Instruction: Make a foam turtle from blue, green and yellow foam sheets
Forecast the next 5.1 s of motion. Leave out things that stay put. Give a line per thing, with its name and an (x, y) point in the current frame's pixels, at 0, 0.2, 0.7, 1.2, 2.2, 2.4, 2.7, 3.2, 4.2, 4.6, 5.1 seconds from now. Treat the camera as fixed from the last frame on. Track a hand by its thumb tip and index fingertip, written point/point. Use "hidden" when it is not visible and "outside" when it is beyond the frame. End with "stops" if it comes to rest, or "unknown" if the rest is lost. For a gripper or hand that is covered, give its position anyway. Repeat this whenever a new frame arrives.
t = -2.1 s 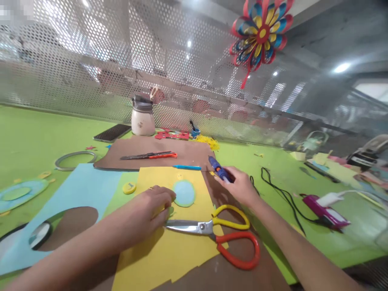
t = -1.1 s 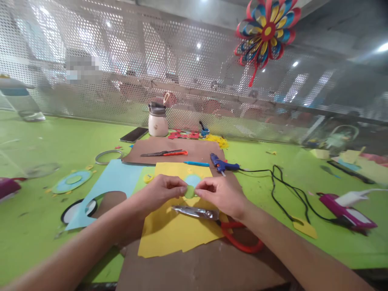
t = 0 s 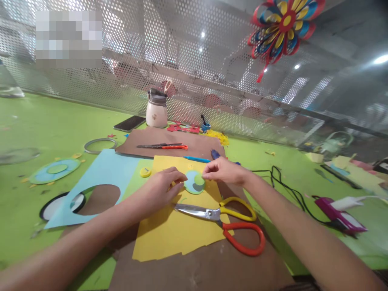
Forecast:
small green foam circle: (199, 179) (195, 185) (194, 184) (195, 186) (196, 179) stops
left hand: (183, 183)/(187, 184) (188, 184)/(191, 183) (192, 182)/(188, 190) (192, 182)/(189, 188) (186, 189)/(188, 196) (187, 189)/(188, 198) (187, 191)/(188, 196) (186, 193)/(184, 201) stops
right hand: (202, 179)/(205, 181) (200, 183)/(202, 185) (200, 184)/(201, 188) (200, 184)/(203, 189) (199, 178)/(203, 179) (199, 179)/(203, 180) (198, 178)/(203, 179) (198, 178)/(202, 180) stops

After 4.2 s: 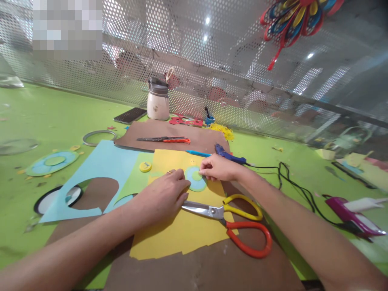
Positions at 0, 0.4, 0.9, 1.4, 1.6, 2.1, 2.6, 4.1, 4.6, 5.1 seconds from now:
left hand: (187, 191)/(183, 198) (187, 191)/(183, 199) (187, 191)/(183, 199) (187, 191)/(182, 200) (187, 190)/(183, 200) (187, 191)/(183, 200) (188, 191)/(184, 200) (187, 194)/(191, 199) stops
right hand: (200, 174)/(204, 177) (201, 174)/(203, 178) (202, 174)/(205, 178) (202, 174)/(205, 179) (201, 175)/(207, 176) (208, 170)/(203, 169) (196, 195)/(196, 180) (201, 189)/(194, 180) (196, 193)/(193, 180) (200, 194)/(196, 181)

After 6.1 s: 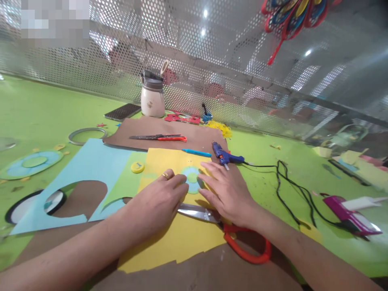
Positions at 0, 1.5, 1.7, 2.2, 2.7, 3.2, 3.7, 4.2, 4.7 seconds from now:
small green foam circle: (192, 178) (197, 167) (201, 167) (199, 162) (197, 163) (197, 161) (197, 162) (198, 166) (200, 164)
foam turtle with blue shell and yellow limbs: (192, 180) (193, 168) (198, 169) (197, 165) (195, 167) (194, 164) (195, 166) (196, 169) (197, 169)
left hand: (181, 195)/(184, 202) (186, 162)/(170, 153) (187, 161)/(171, 151) (188, 163)/(179, 153) (191, 164)/(184, 158) (191, 164)/(184, 162) (191, 167)/(187, 161) (195, 168)/(192, 170) (192, 166)/(189, 169)
right hand: (203, 189)/(199, 176) (217, 166)/(211, 171) (214, 169)/(204, 177) (216, 166)/(203, 171) unknown

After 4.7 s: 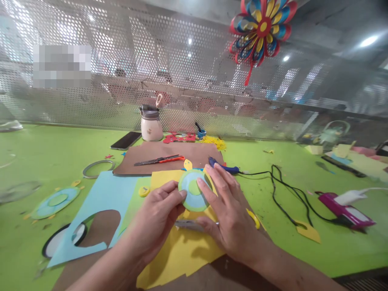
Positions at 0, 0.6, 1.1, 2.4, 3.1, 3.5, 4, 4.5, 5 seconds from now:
small green foam circle: (196, 187) (197, 189) (192, 185) (195, 197) (200, 193) stops
foam turtle with blue shell and yellow limbs: (195, 190) (197, 191) (192, 188) (195, 199) (197, 194) (197, 195) (196, 196) stops
left hand: (190, 189)/(188, 192) (194, 194)/(193, 193) (186, 188)/(187, 188) (193, 192)/(192, 196) (197, 195)/(194, 184) (201, 197)/(193, 200) (198, 199)/(190, 203) (195, 197)/(188, 202) (195, 194)/(186, 200)
right hand: (196, 219)/(197, 181) (194, 224)/(195, 183) (196, 228)/(194, 191) (204, 190)/(203, 193) (204, 198)/(205, 192) (201, 202)/(200, 204) (203, 200)/(201, 208) (205, 200)/(202, 205) (208, 200)/(205, 205)

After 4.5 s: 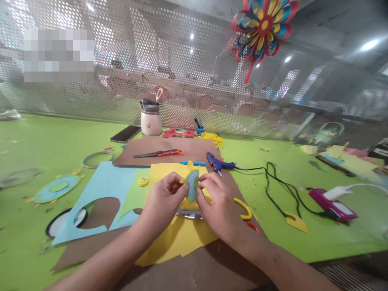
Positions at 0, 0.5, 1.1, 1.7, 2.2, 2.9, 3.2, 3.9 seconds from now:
small green foam circle: (196, 184) (197, 184) (199, 185) (208, 185) (202, 185) (194, 186) (195, 187) (196, 188)
left hand: (192, 186)/(184, 191) (191, 183)/(183, 188) (189, 181)/(180, 187) (189, 179)/(180, 184) (190, 184)/(181, 188) (194, 184)/(185, 189) stops
right hand: (201, 189)/(197, 194) (203, 190)/(200, 194) (204, 188)/(202, 193) (211, 185)/(206, 190) (200, 194)/(197, 201) (201, 191)/(197, 194) (204, 186)/(200, 188) (202, 186)/(202, 192)

